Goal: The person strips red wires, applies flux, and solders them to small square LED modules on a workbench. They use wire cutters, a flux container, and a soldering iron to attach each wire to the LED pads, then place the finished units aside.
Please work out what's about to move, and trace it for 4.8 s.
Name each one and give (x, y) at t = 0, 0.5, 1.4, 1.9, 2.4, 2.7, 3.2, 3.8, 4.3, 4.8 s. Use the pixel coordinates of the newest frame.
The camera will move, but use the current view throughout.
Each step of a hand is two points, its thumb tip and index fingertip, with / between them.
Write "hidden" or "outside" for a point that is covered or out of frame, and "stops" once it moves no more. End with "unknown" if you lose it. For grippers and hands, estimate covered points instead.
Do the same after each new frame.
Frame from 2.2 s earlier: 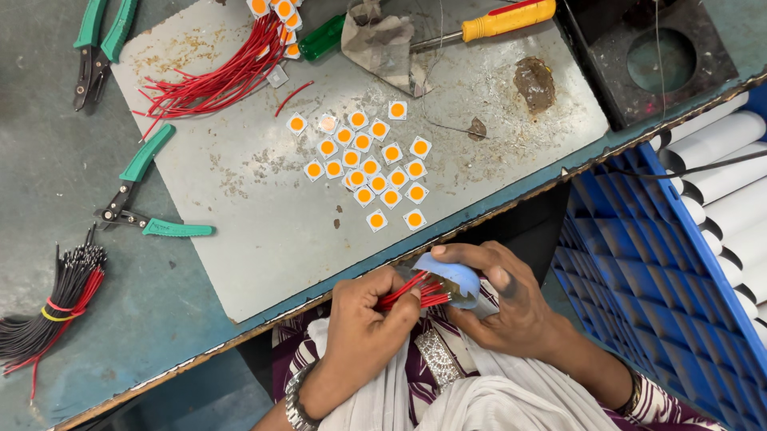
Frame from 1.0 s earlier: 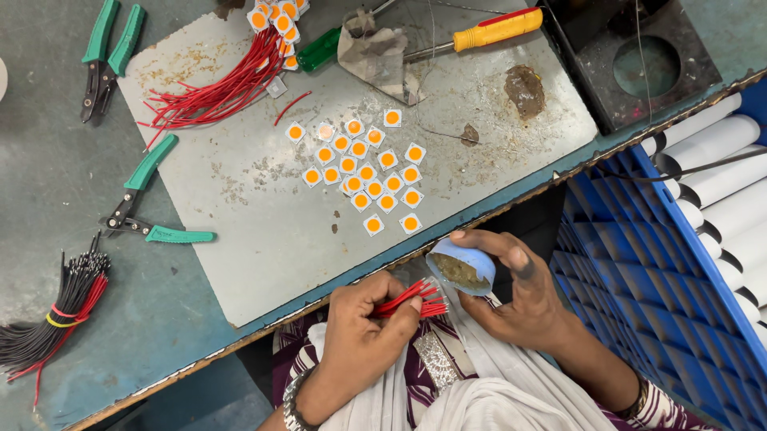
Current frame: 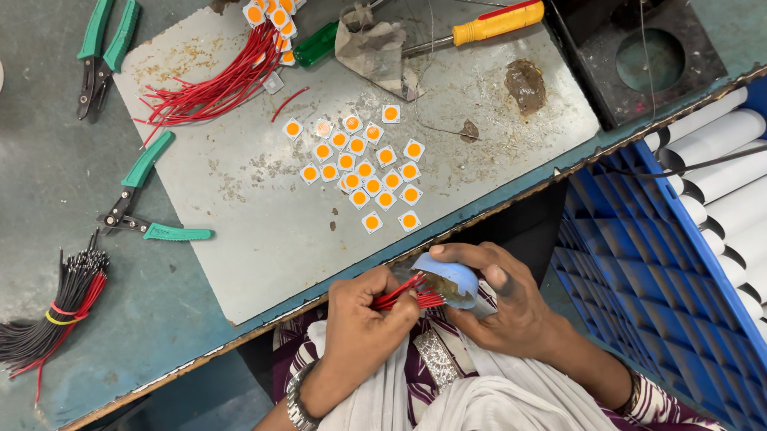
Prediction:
bundle of short red wires: (401, 296) (398, 296) (395, 291) (396, 291) (389, 289) (392, 285) (394, 289) (401, 311) (404, 327) (391, 326)
blue flux cup: (446, 280) (457, 268) (451, 274) (447, 274) (451, 270) (449, 275) (462, 262) (470, 264) (475, 265) (478, 263)
left hand: (407, 297)/(390, 308) (404, 295)/(390, 309) (407, 286)/(394, 300) (405, 289)/(396, 299) (395, 288)/(388, 304) (394, 284)/(386, 305) (399, 289)/(392, 303) (408, 302)/(413, 271) (404, 311)/(417, 280) (408, 304)/(406, 289)
right hand: (440, 301)/(494, 265) (454, 287)/(509, 251) (447, 294)/(513, 260) (445, 293)/(502, 256) (450, 288)/(504, 249) (448, 287)/(505, 261) (462, 280)/(523, 247) (471, 294)/(559, 208) (469, 301)/(571, 200) (472, 297)/(578, 205)

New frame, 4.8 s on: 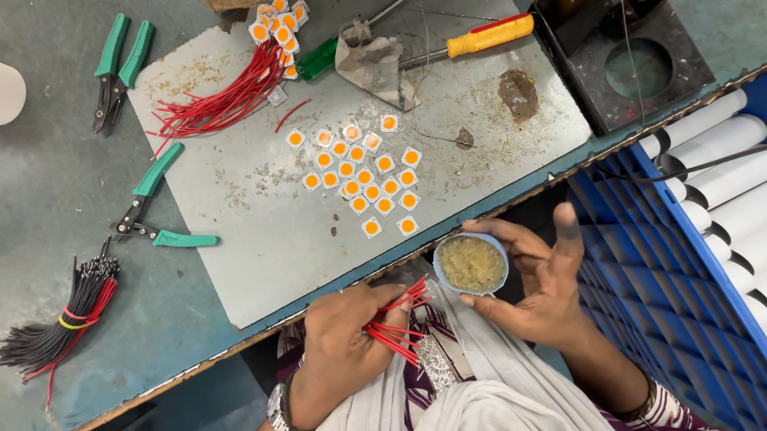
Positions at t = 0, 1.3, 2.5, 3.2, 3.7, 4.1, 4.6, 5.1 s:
bundle of short red wires: (386, 326) (385, 313) (348, 314) (328, 305) (320, 304) (317, 304) (309, 307) (311, 310)
blue flux cup: (470, 263) (457, 281) (418, 283) (386, 277) (364, 279) (360, 279) stops
left hand: (403, 305)/(401, 290) (401, 304)/(390, 308) (369, 305)/(361, 312) (345, 304)/(338, 296) (343, 297)/(321, 310) (340, 298)/(319, 309) (329, 300)/(309, 307) (331, 302)/(312, 309)
right hand: (466, 298)/(562, 206) (451, 310)/(537, 252) (426, 305)/(492, 242) (402, 301)/(452, 234) (388, 305)/(423, 234) (384, 305)/(416, 233) (385, 305)/(419, 235) (385, 307)/(416, 239)

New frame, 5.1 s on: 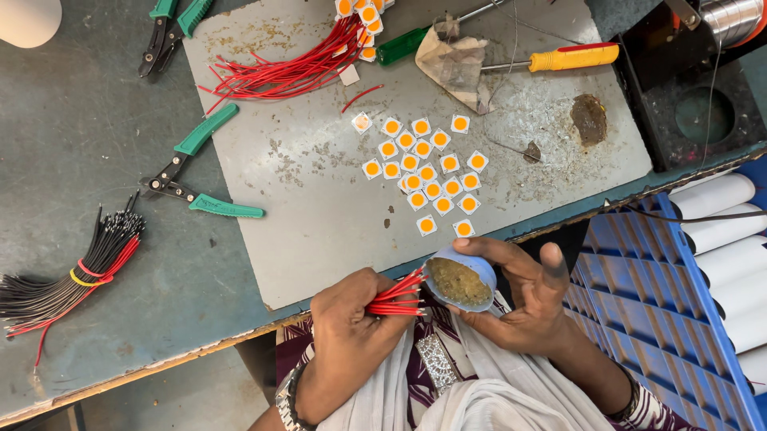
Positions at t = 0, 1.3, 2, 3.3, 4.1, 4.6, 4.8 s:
bundle of short red wires: (386, 300) (380, 311) (216, 224) (275, 262) (307, 265) stops
blue flux cup: (459, 280) (475, 272) (584, 98) (551, 98) stops
left hand: (406, 295)/(388, 299) (397, 303)/(395, 293) (223, 211)/(216, 221) (336, 253)/(328, 247) (366, 262)/(360, 254) stops
right hand: (455, 308)/(547, 245) (478, 314)/(564, 187) (555, 130)/(682, 55) outside (678, 203)/(674, 202) (672, 198)/(669, 199) (669, 200)/(666, 201)

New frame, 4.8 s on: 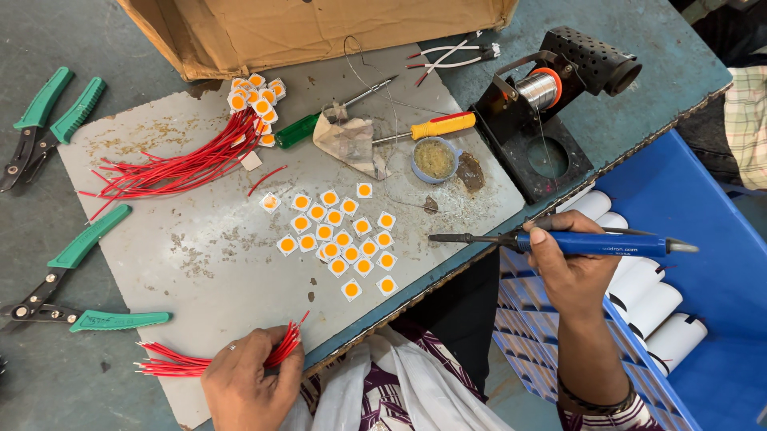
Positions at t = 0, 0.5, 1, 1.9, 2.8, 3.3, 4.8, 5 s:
bundle of short red wires: (224, 363) (220, 365) (218, 365) (219, 363) (219, 365) (221, 366) (251, 372) (250, 372)
blue soldering iron: (563, 243) (561, 241) (561, 234) (549, 251) (556, 219) (528, 231) (350, 298) (359, 294)
square LED module: (351, 290) (351, 290) (351, 290) (351, 290) (351, 290) (351, 290) (327, 316) (328, 317)
left hand: (293, 347)/(285, 338) (294, 345)/(282, 339) (295, 346)/(283, 340) (294, 346)/(283, 338) (294, 347)/(283, 339) (295, 346)/(284, 334) (313, 372)/(301, 357) (312, 371)/(300, 356)
right hand: (535, 229)/(534, 230) (526, 231)/(529, 231) (530, 222)/(532, 225) (514, 242)/(518, 235) (529, 211)/(530, 213) (544, 212)/(532, 222) (346, 328)/(340, 311) (355, 324)/(348, 306)

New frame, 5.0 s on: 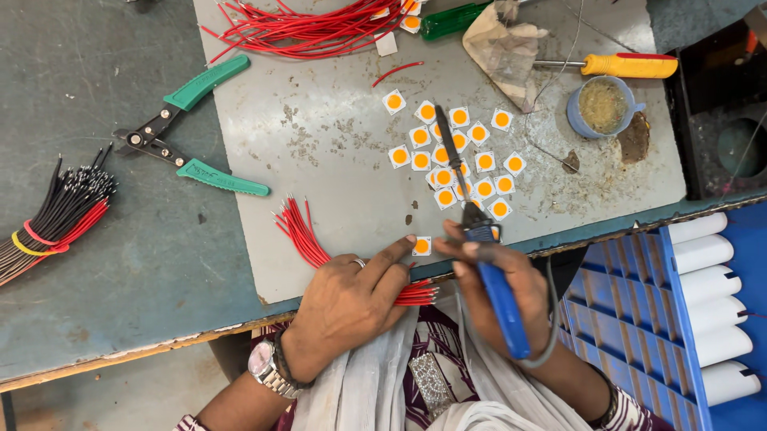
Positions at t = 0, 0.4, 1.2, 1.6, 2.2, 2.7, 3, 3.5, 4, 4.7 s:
bundle of short red wires: (339, 274) (340, 273) (334, 274) (335, 273) (333, 271) (334, 269) (334, 269) (301, 258) (333, 256) (342, 263)
blue soldering iron: (482, 237) (585, 248) (567, 286) (574, 275) (565, 278) (575, 271) (588, 231) (474, 218) (468, 214) (482, 221)
square LED module: (422, 247) (420, 245) (420, 245) (420, 245) (420, 245) (420, 245) (420, 245) (364, 170) (405, 180) (405, 180)
square LED module: (445, 198) (445, 198) (445, 198) (445, 198) (445, 198) (445, 198) (445, 198) (432, 233) (431, 236) (430, 244)
single red wire: hidden hidden hidden hidden hidden hidden hidden (359, 208) (384, 223) (384, 223)
left hand: (398, 295)/(393, 277) (395, 275)/(387, 274) (386, 281)/(383, 276) (386, 281)/(387, 269) (385, 282)/(385, 273) (387, 282)/(391, 267) (385, 288)/(393, 259) (378, 242)/(374, 223) (395, 279)/(402, 242) (408, 289)/(408, 271)
right hand: (464, 266)/(469, 246) (591, 271)/(609, 230) (516, 271)/(531, 260) (548, 261)/(557, 242) (518, 265)/(531, 253) (542, 261)/(553, 246) (581, 247)/(582, 203) (466, 243)/(460, 227) (450, 251)/(455, 227) (462, 257)/(473, 236)

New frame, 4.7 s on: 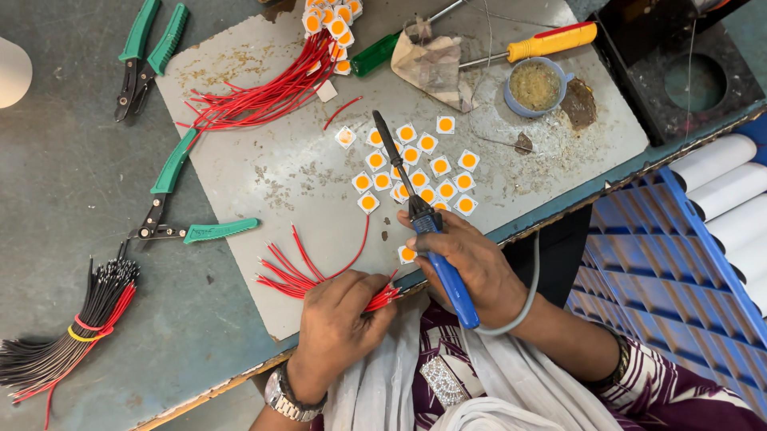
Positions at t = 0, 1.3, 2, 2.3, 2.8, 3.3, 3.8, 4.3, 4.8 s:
blue soldering iron: (427, 225) (689, 201) (702, 174) (665, 182) (656, 180) (656, 170) (622, 199) (647, 191) (689, 200)
left hand: (388, 300)/(382, 284) (394, 294)/(387, 277) (392, 297)/(389, 278) (391, 290)/(380, 286) (390, 296)/(375, 288) (391, 300)/(376, 284) (391, 303)/(379, 276) (391, 302)/(379, 276) (391, 301)/(387, 265)
right hand: (422, 260)/(416, 241) (720, 234)/(714, 196) (733, 154)/(740, 164) (707, 165)/(708, 168) (699, 166)/(698, 172) (707, 150)/(702, 161) (661, 163)/(636, 184) (685, 165)/(659, 175) (692, 175)/(681, 184)

